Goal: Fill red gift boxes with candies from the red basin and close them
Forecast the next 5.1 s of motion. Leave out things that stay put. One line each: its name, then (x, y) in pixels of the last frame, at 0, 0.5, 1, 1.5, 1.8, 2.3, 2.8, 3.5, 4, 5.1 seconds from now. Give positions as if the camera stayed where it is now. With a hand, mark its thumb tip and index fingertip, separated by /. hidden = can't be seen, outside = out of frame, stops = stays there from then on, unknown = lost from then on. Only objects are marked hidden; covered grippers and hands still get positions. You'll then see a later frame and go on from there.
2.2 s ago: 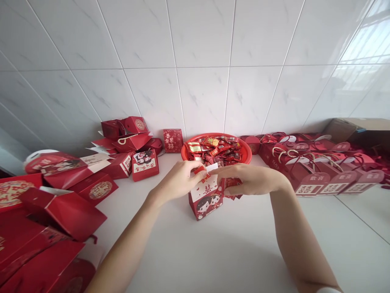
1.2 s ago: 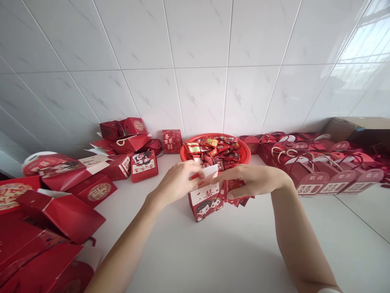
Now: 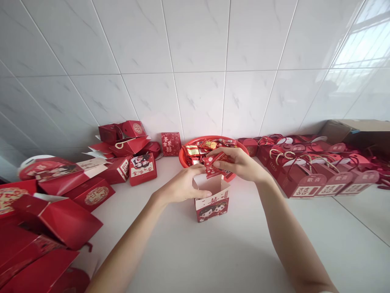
red and white gift box with cartoon couple: (211, 200) (214, 201) (213, 202) (213, 199) (211, 196) (211, 185) (212, 186) (211, 185) (211, 181) hidden
red patterned candy packet: (217, 164) (227, 164) (213, 179) hidden hidden hidden hidden hidden hidden hidden
left hand: (212, 194)/(213, 172) (210, 194)/(216, 171) (208, 193)/(218, 171) (211, 183)/(217, 177) (204, 187)/(213, 171) (201, 166)/(198, 148) (200, 165)/(200, 156) (200, 166)/(201, 164) (200, 159)/(200, 161) (207, 167)/(205, 167)
right hand: (214, 163)/(206, 158) (220, 153)/(217, 158) (212, 171)/(208, 172) (219, 165)/(216, 164) (219, 181)/(215, 171) (219, 164)/(228, 167) (218, 160)/(230, 165) (219, 159)/(226, 166) (220, 159)/(223, 164) unknown

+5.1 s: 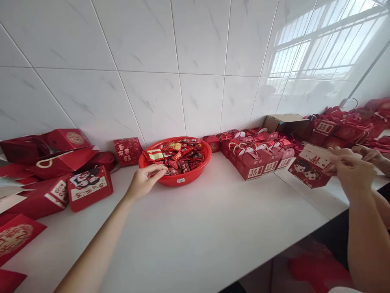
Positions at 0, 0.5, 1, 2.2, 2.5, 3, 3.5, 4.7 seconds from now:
red gift box with rope handle: (66, 141) (66, 141) (66, 141) (58, 138) (100, 144) (189, 205) (195, 212) (186, 199)
left hand: (169, 170)/(168, 170) (168, 171)/(168, 172) (167, 173)/(169, 173) (50, 144)/(52, 141) (58, 116)/(60, 120) (180, 187)/(187, 193) (198, 185)/(192, 198) (186, 210)/(179, 184)

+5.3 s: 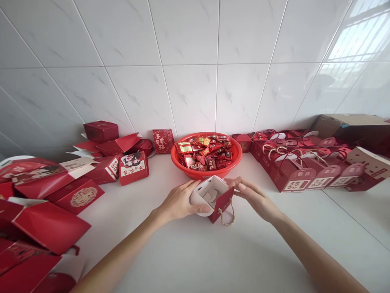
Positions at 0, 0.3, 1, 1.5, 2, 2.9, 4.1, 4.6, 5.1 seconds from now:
left hand: (211, 209)/(208, 178) (210, 207)/(206, 182) (198, 182)/(195, 180) (206, 164)/(201, 161) (208, 158)/(213, 147) (210, 152)/(207, 152) (206, 149)/(209, 151) (203, 167)/(201, 163) (208, 168)/(207, 165)
right hand: (236, 185)/(228, 192) (228, 206)/(236, 205) (231, 194)/(234, 197) (218, 146)/(221, 151) (214, 156)/(211, 144) (213, 147)/(220, 152) (211, 155)/(209, 149) (216, 153)/(214, 148) (214, 154)/(213, 151)

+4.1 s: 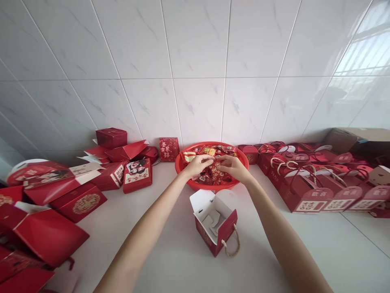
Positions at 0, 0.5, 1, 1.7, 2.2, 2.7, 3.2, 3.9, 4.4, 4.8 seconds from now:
bunch of red wrapped candies: (218, 164) (220, 165) (217, 163) (218, 162) (219, 162) (223, 160) (223, 160) (224, 158) (232, 152) (233, 152)
left hand: (212, 160)/(215, 161) (209, 178)/(206, 174) (213, 179)/(212, 176) (213, 184)/(215, 182) (212, 185)/(216, 184) (214, 179)/(214, 178) (215, 154)/(213, 157) (217, 156)/(210, 159) (213, 174)/(217, 173) (215, 175)/(218, 174)
right hand: (217, 166)/(215, 160) (222, 164)/(220, 159) (220, 165)/(219, 162) (220, 165)/(219, 162) (221, 165)/(219, 162) (224, 159)/(223, 158) (225, 157)/(225, 155) (226, 158)/(226, 155) (236, 153)/(238, 150) (239, 153)/(242, 150)

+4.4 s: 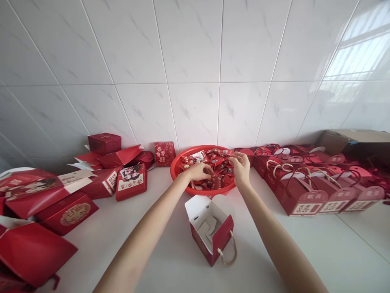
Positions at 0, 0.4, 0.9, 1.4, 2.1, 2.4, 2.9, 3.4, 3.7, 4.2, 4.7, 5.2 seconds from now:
bunch of red wrapped candies: (228, 155) (228, 156) (228, 153) (226, 155) (214, 158) (223, 160) (232, 158) stops
left hand: (210, 179)/(213, 177) (212, 180)/(215, 178) (218, 153)/(222, 148) (222, 160)/(220, 154) (218, 164)/(216, 162) (213, 162)/(214, 159) (213, 176)/(218, 176) (217, 171)/(216, 165) (207, 155)/(208, 156) (213, 174)/(223, 167) (214, 163)/(210, 166) (209, 156)/(209, 160)
right hand: (231, 157)/(234, 154) (234, 157)/(238, 154) (233, 157)/(237, 154) (232, 157)/(235, 154) (216, 164)/(219, 160) (223, 160)/(230, 159) (231, 156)/(235, 154) (234, 154)/(237, 154) (234, 154)/(237, 154) (234, 154)/(237, 154) (233, 155)/(237, 154) (232, 155)/(234, 155)

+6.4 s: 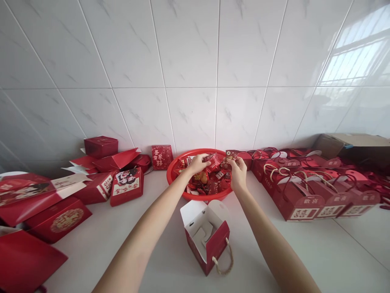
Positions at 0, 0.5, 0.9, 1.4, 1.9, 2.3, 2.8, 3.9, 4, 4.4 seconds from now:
left hand: (210, 162)/(213, 158) (209, 158)/(211, 155) (200, 162)/(208, 160) (204, 159)/(200, 167) (201, 162)/(206, 158) (218, 194)/(212, 185) (217, 185)/(213, 180) (215, 192)/(218, 188) (210, 196)/(216, 193) (213, 162)/(210, 165)

